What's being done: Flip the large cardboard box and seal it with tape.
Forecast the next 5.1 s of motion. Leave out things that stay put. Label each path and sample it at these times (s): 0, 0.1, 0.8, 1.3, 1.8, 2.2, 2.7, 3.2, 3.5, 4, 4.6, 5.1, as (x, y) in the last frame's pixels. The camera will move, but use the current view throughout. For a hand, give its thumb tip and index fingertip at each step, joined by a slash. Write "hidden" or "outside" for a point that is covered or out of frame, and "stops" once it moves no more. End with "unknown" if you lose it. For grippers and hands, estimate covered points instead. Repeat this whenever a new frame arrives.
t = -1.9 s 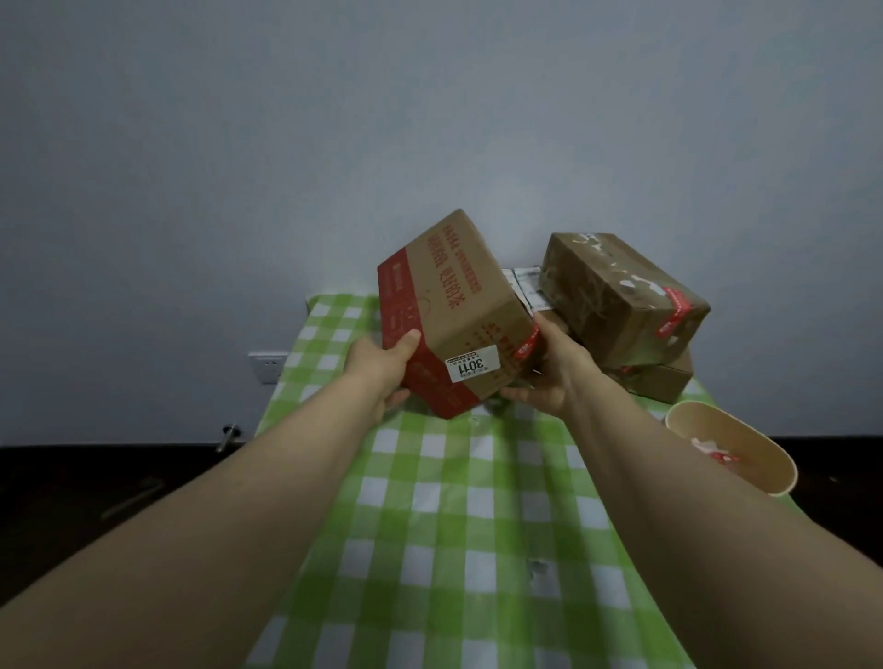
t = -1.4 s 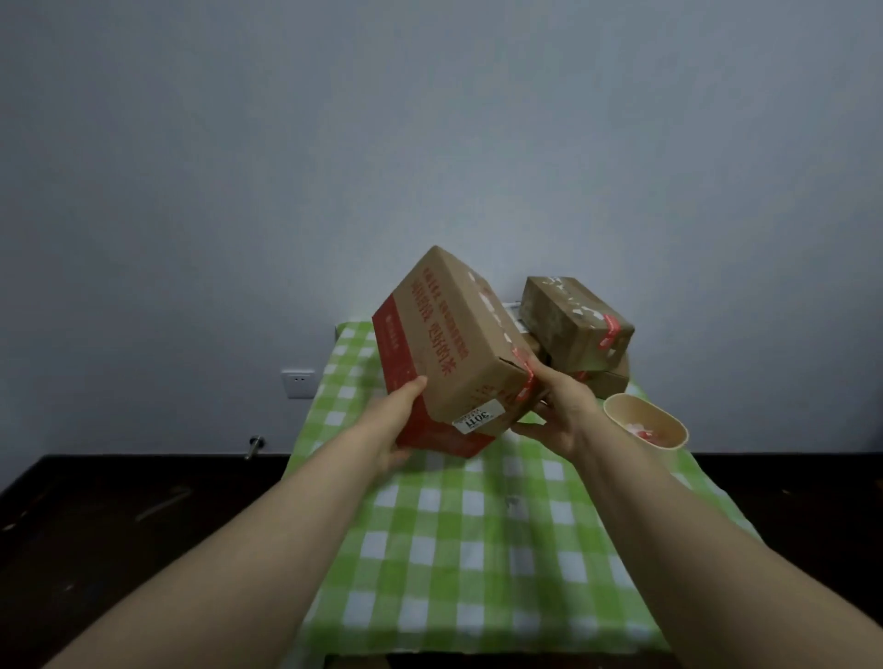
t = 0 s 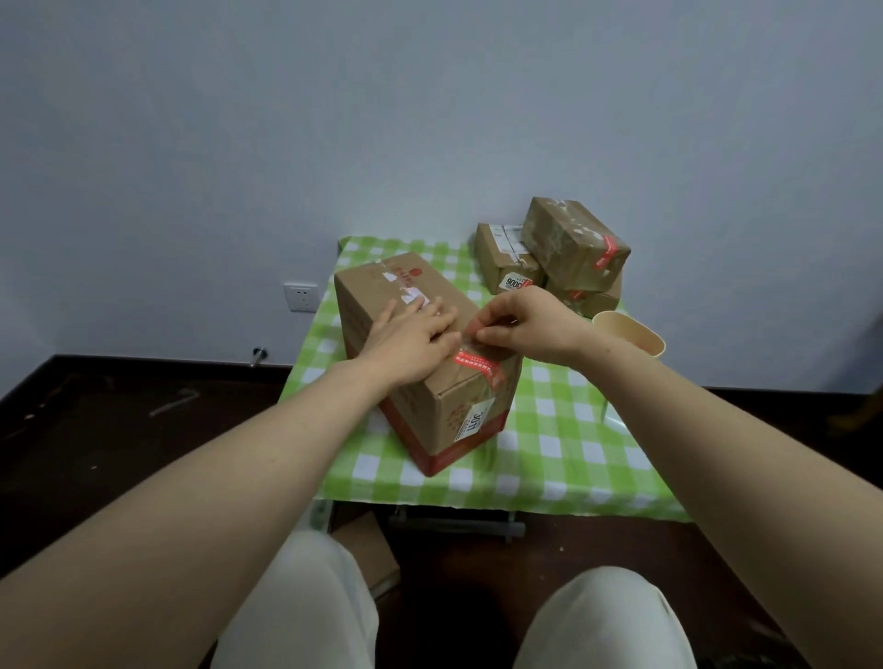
red tape strip: (479, 366) (479, 366) (481, 364) (480, 364) (481, 363) (481, 363) (481, 366) (483, 364) (483, 363) (486, 366) (488, 364) (499, 373)
right hand: (478, 333)/(469, 331) (476, 336)/(468, 336) (468, 338)/(459, 346) (469, 335)/(461, 349) (470, 333)/(462, 345) (472, 342)/(459, 342) (463, 344)/(464, 342) (469, 342)/(469, 345) (472, 339)/(473, 344) (476, 351)/(464, 350) (486, 342)/(476, 337) (508, 358)/(495, 354)

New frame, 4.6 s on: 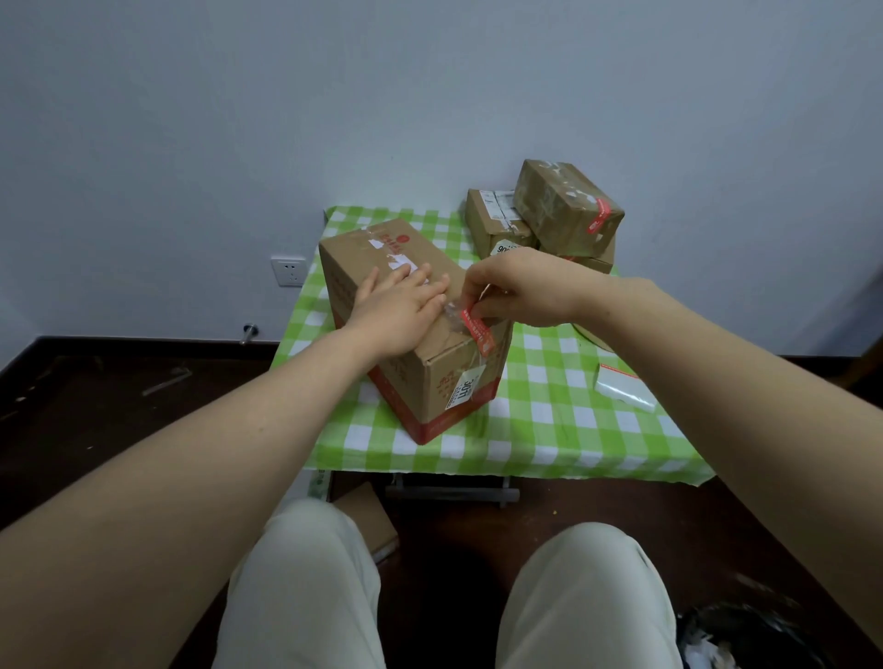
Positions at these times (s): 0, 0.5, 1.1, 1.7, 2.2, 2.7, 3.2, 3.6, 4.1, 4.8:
red tape strip: (476, 330) (487, 339) (492, 341) (516, 307) (477, 256) (503, 217) (486, 231) (498, 237) (503, 260) (483, 286)
left hand: (442, 290)/(449, 272) (442, 290)/(447, 270) (441, 290)/(446, 271) (442, 289)/(444, 266) (370, 241)/(333, 231) (355, 253)/(328, 279) (452, 219)/(418, 205) (477, 254)/(471, 248) (479, 262)/(482, 255) (459, 279)/(454, 275)
right hand: (474, 307)/(464, 303) (496, 322)/(483, 319) (510, 338)/(496, 332) (528, 311)/(508, 273) (404, 381)/(507, 234) (500, 352)/(541, 203) (501, 279)/(504, 210) (520, 256)/(514, 234) (528, 252)/(530, 255) (512, 296)/(522, 288)

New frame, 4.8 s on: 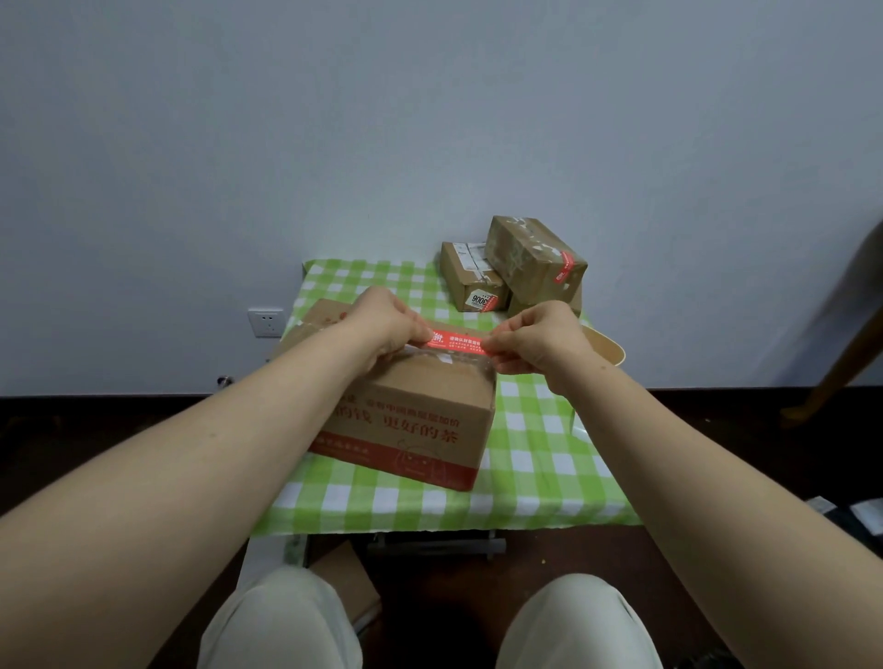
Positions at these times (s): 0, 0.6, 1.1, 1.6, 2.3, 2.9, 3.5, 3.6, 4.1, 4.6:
red tape strip: (457, 342) (460, 351) (457, 355) (457, 356) (460, 357) (451, 360) stops
left hand: (433, 336)/(428, 332) (447, 337)/(431, 337) (446, 342)/(428, 337) (446, 346)/(424, 338) (442, 357)/(457, 314) (443, 418)/(449, 339) (449, 425)/(460, 336) (446, 425)/(456, 337) (438, 427)/(436, 321) (442, 422)/(440, 333)
right hand: (484, 351)/(493, 344) (489, 351)/(484, 359) (488, 353)/(482, 362) (483, 356)/(481, 365) (480, 365)/(470, 322) (442, 429)/(458, 346) (436, 429)/(453, 336) (440, 432)/(455, 335) (452, 437)/(517, 347) (437, 430)/(453, 344)

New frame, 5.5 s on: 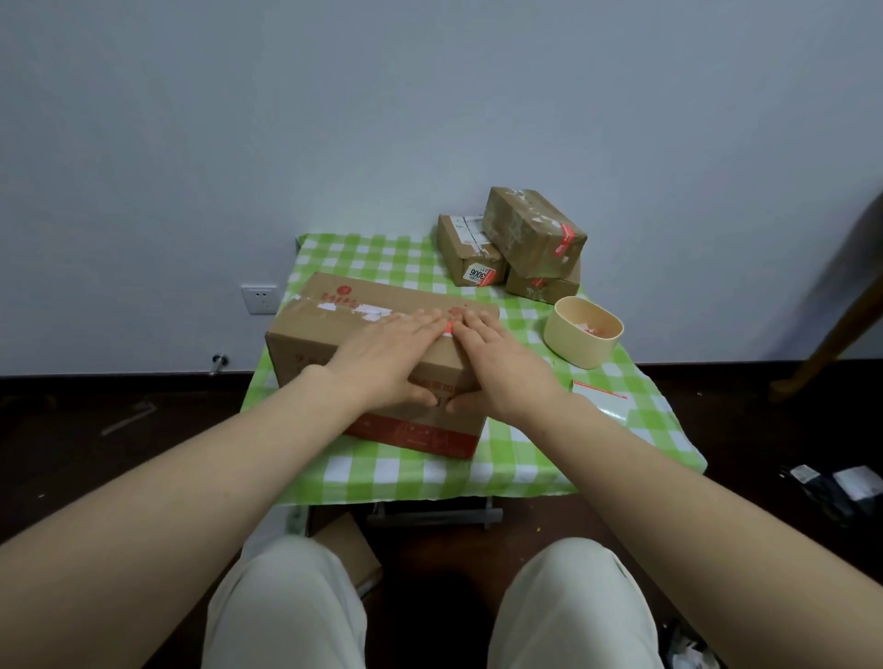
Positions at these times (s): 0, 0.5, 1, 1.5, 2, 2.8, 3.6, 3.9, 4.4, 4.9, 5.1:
large brown and red cardboard box: (384, 363) (390, 369) (389, 326) (391, 337) (400, 303) (410, 354) (411, 371) (406, 369) (413, 351) stops
red tape strip: (450, 328) (457, 328) (452, 282) (438, 277) (449, 231) hidden hidden hidden hidden hidden hidden
red tape strip: hidden hidden hidden hidden hidden (318, 369) (322, 326) (318, 335) (422, 356) (415, 361) (416, 361)
left hand: (442, 397)/(454, 306) (368, 325)/(341, 266) (312, 293)/(288, 295) (269, 346)/(255, 292) (348, 315)/(296, 255) (278, 266)/(298, 349) (325, 318)/(302, 344) (315, 314)/(314, 327) (349, 308)/(336, 329) (383, 319)/(390, 294) (383, 320)/(390, 294)
right hand: (445, 405)/(452, 310) (452, 402)/(496, 308) (458, 350)/(468, 276) (472, 349)/(487, 319) (488, 285)/(495, 262) (516, 253)/(491, 279) (487, 295)/(508, 309) (467, 306)/(499, 338) (440, 293)/(442, 275) (397, 325)/(400, 330) (391, 324)/(397, 329)

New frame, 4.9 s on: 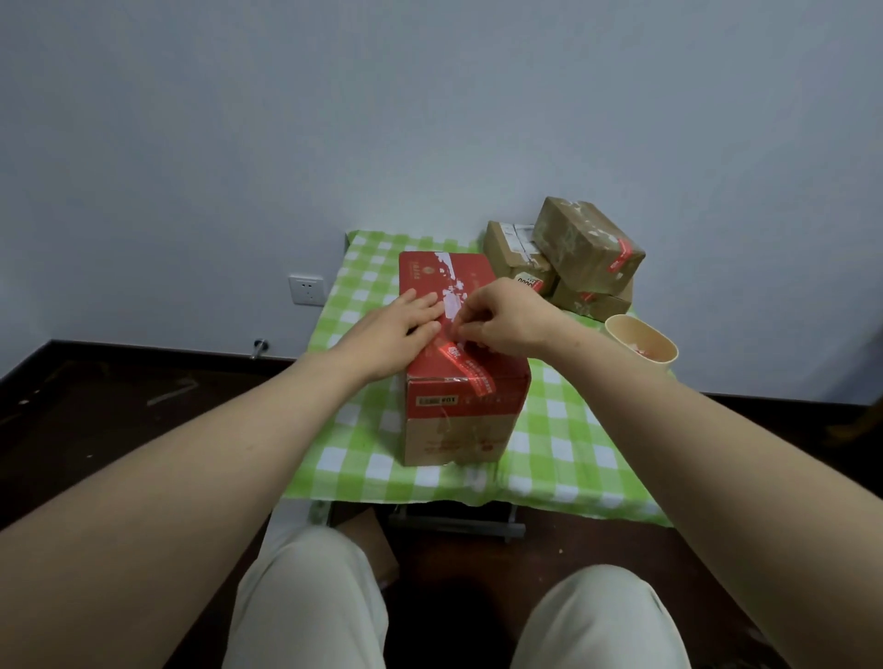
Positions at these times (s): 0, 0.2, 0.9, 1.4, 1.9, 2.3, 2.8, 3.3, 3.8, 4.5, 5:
red tape strip: (468, 367) (468, 366) (469, 367) (467, 368) (472, 370) (472, 369) (474, 366) (480, 359) (486, 380) (485, 384) (493, 399)
left hand: (438, 321)/(446, 296) (438, 322)/(445, 297) (438, 320)/(446, 298) (438, 323)/(446, 297) (442, 325)/(449, 299) (451, 330)/(448, 297) (450, 327)/(445, 296) (453, 327)/(458, 314) (456, 338)/(460, 320) (469, 355)/(463, 322) (469, 357)/(462, 325)
right hand: (453, 328)/(455, 334) (447, 327)/(451, 332) (460, 342)/(436, 339) (449, 337)/(440, 332) (451, 338)/(457, 343) (456, 336)/(455, 337) (462, 328)/(461, 326) (482, 322)/(485, 328) (482, 365)/(481, 356) (485, 371)/(481, 365) (492, 389)/(493, 379)

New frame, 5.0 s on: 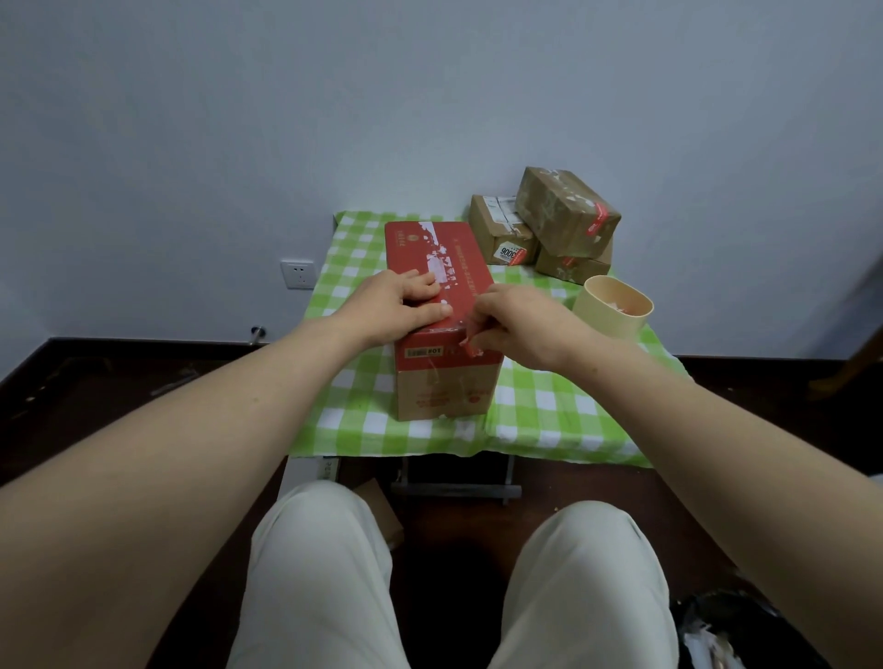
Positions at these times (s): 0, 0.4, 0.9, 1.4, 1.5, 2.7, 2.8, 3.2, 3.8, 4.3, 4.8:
red tape strip: (472, 346) (478, 339) (530, 265) (570, 267) (577, 272) (655, 266) (643, 277) hidden hidden hidden hidden
white backing sheet with red tape: (618, 378) (618, 378) (618, 378) (618, 378) (618, 378) (618, 378) (618, 378) (618, 378) (620, 382) (635, 318) (624, 305)
left hand: (449, 311)/(442, 285) (451, 311)/(442, 285) (538, 278)/(532, 245) (573, 271)/(585, 247) (578, 269)/(584, 255) (627, 243)/(628, 253) (624, 249)/(619, 259) (616, 258)/(611, 267) (620, 288)/(610, 291) (631, 313)/(640, 296) (612, 277)/(614, 277)
right hand: (470, 336)/(471, 328) (478, 327)/(480, 326) (533, 267)/(539, 263) (566, 261)/(569, 258) (573, 262)/(573, 259) (664, 260)/(665, 266) (653, 273)/(647, 276) (625, 279)/(643, 291) (620, 391)/(625, 367) (619, 339)/(611, 323) (637, 281)/(626, 284)

